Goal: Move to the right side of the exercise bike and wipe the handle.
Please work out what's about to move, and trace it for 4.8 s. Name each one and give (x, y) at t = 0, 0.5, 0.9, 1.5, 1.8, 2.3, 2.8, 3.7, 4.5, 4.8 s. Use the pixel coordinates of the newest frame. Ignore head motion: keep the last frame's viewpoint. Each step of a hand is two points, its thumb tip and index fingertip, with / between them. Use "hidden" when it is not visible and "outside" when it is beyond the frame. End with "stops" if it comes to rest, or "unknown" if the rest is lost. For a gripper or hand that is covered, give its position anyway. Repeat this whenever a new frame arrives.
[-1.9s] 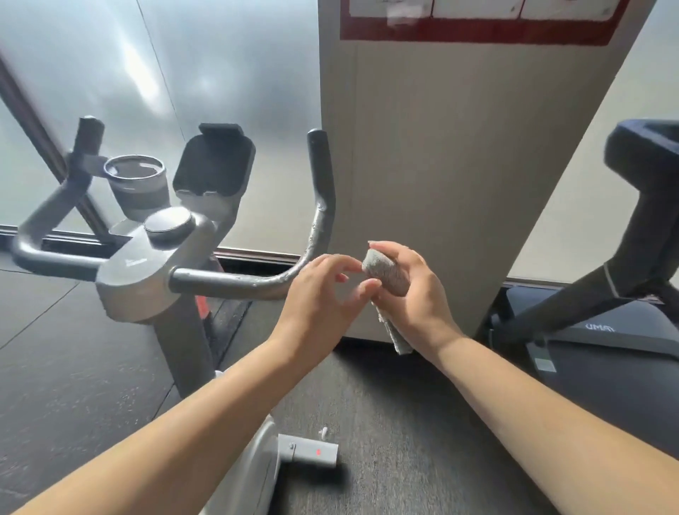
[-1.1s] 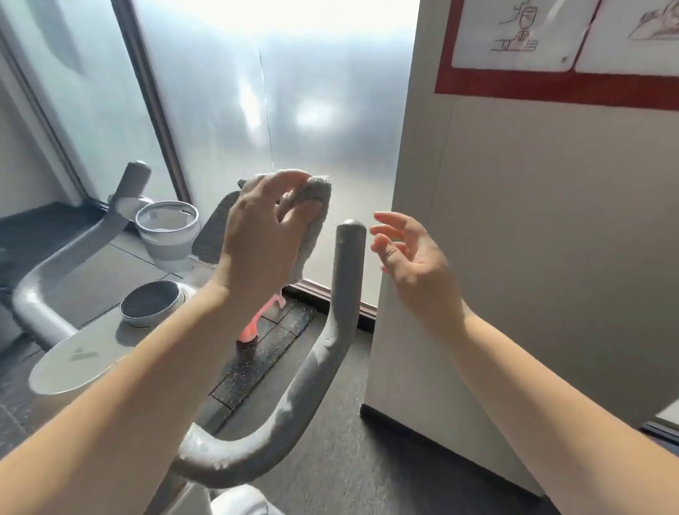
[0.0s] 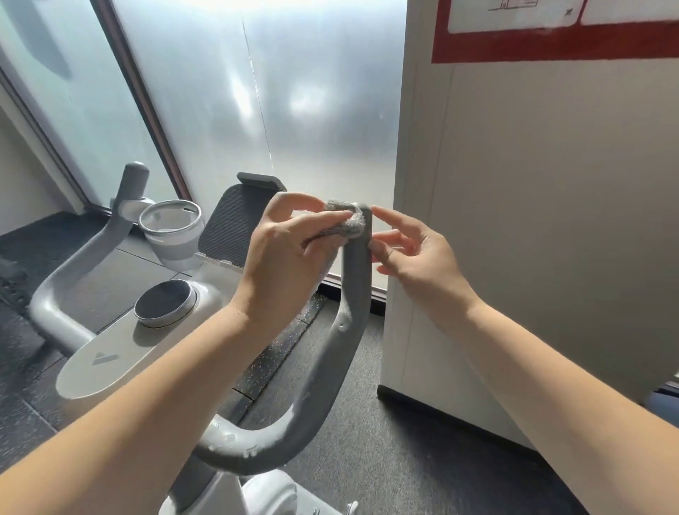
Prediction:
small gray towel: (344, 222) (345, 268) (320, 382) (290, 430) (336, 366) (310, 411) (230, 423) (169, 380) (194, 387) (198, 380)
left hand: (345, 234)/(347, 207) (344, 283)/(353, 262) (315, 387)/(339, 383) (274, 436)/(309, 437) (326, 373)/(343, 363) (305, 436)/(324, 412) (219, 439)/(237, 421) (153, 395)/(180, 384) (182, 378)/(204, 374) (178, 383)/(187, 395)
right hand: (367, 240)/(371, 204) (365, 272)/(371, 240) (360, 297)/(367, 253) (356, 326)/(368, 283) (353, 325)/(365, 282) (321, 341)/(351, 295) (313, 359)/(361, 301) (292, 369)/(359, 309) stops

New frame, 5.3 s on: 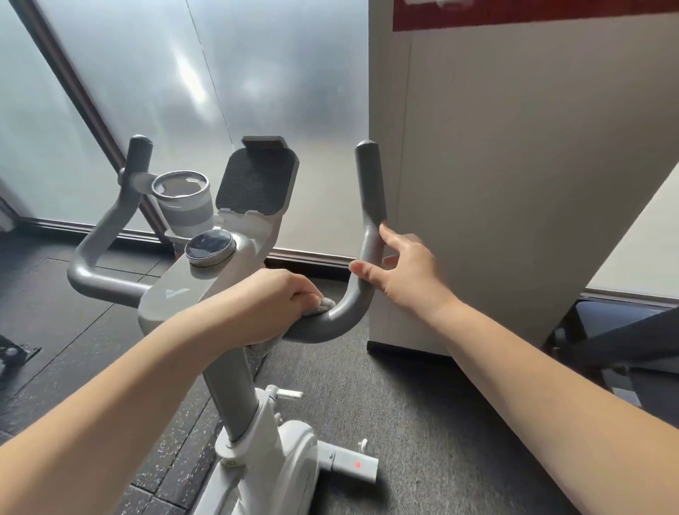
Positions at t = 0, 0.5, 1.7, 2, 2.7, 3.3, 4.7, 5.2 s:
small gray towel: (318, 307) (344, 294) (347, 172) (337, 211) (407, 167) (394, 199) (394, 261) (388, 276)
left hand: (320, 294)/(324, 302) (361, 252)/(361, 249) (347, 139)/(350, 137) (351, 185)/(355, 174) (368, 175)/(389, 157) (364, 207)/(372, 179) (329, 310)/(337, 298) (302, 327)/(313, 313)
right hand: (350, 262)/(380, 220) (373, 255)/(381, 219) (375, 199)/(381, 179) (376, 198)/(382, 178) (408, 158)/(418, 122) (387, 189)/(386, 171) (391, 256)/(398, 243) (386, 268)/(396, 259)

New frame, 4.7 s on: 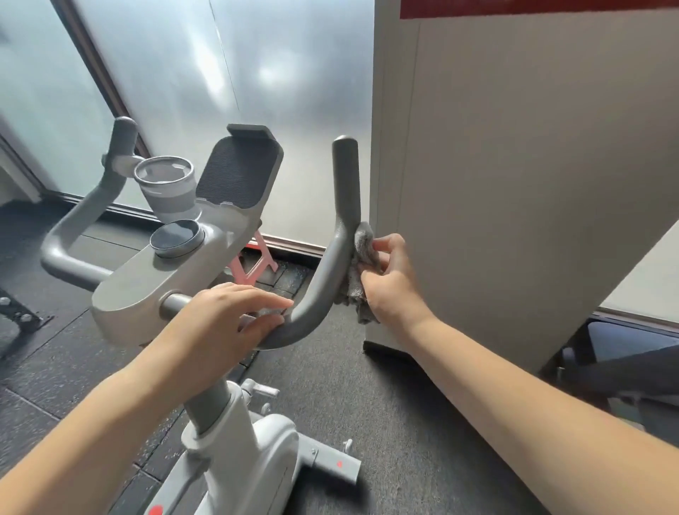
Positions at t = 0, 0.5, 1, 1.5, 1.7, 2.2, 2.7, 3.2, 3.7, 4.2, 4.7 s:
small gray towel: (361, 271) (353, 287) (332, 322) (289, 359) (259, 389) (252, 385) (165, 375) (172, 377) (298, 375) (316, 412) (416, 484)
left hand: (277, 320)/(290, 306) (248, 335)/(259, 322) (182, 332)/(195, 307) (186, 325)/(197, 303) (187, 323)/(197, 302) (183, 320)/(196, 298) (146, 336)/(172, 292) (149, 333)/(174, 290) (150, 332)/(172, 292) (150, 335)/(166, 293) (238, 491)/(246, 422)
right hand: (360, 264)/(365, 252) (353, 278)/(361, 269) (343, 314)/(345, 304) (307, 303)/(311, 328) (282, 350)/(288, 364) (272, 347)/(272, 352) (168, 328)/(185, 330) (176, 328)/(193, 334) (311, 327)/(312, 323) (284, 373)/(347, 325) (427, 491)/(404, 406)

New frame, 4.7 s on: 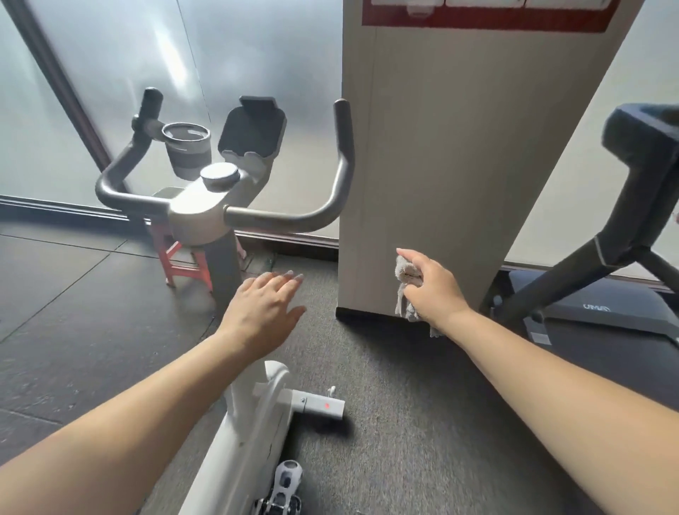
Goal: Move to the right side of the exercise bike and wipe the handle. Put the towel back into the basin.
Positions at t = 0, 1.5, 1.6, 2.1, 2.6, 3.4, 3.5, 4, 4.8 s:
small gray towel: (407, 289) outside outside outside hidden hidden hidden hidden outside
left hand: (303, 307)/(299, 275) outside outside unknown
right hand: (414, 289)/(397, 250) outside outside unknown

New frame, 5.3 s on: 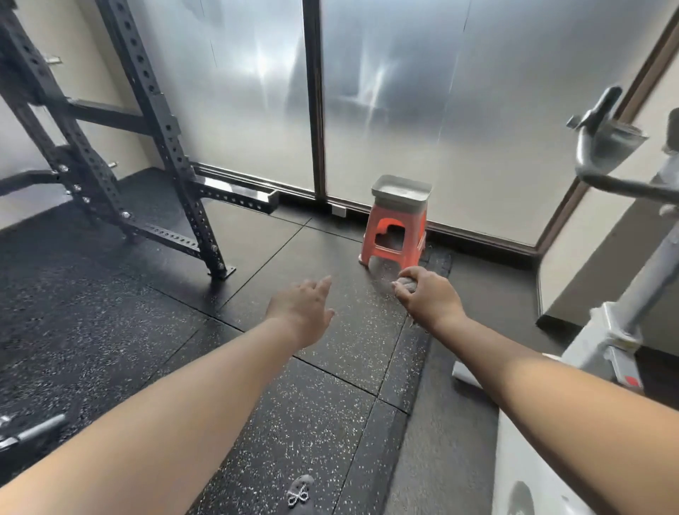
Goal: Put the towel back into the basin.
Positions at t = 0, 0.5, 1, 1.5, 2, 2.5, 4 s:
small gray towel: (406, 287) (389, 217) (393, 162) (390, 142) (392, 122) (410, 117) (402, 190)
left hand: (334, 304)/(329, 269) (332, 214)/(336, 187) (386, 154)/(387, 161) (387, 130)/(386, 128) (392, 113)/(394, 110) (407, 115)/(410, 100) (396, 193)/(402, 184)
right hand: (394, 283)/(398, 277) (374, 209)/(383, 205) (387, 161)/(396, 147) (386, 143)/(396, 123) (396, 120)/(402, 102) (415, 114)/(414, 103) (404, 193)/(409, 189)

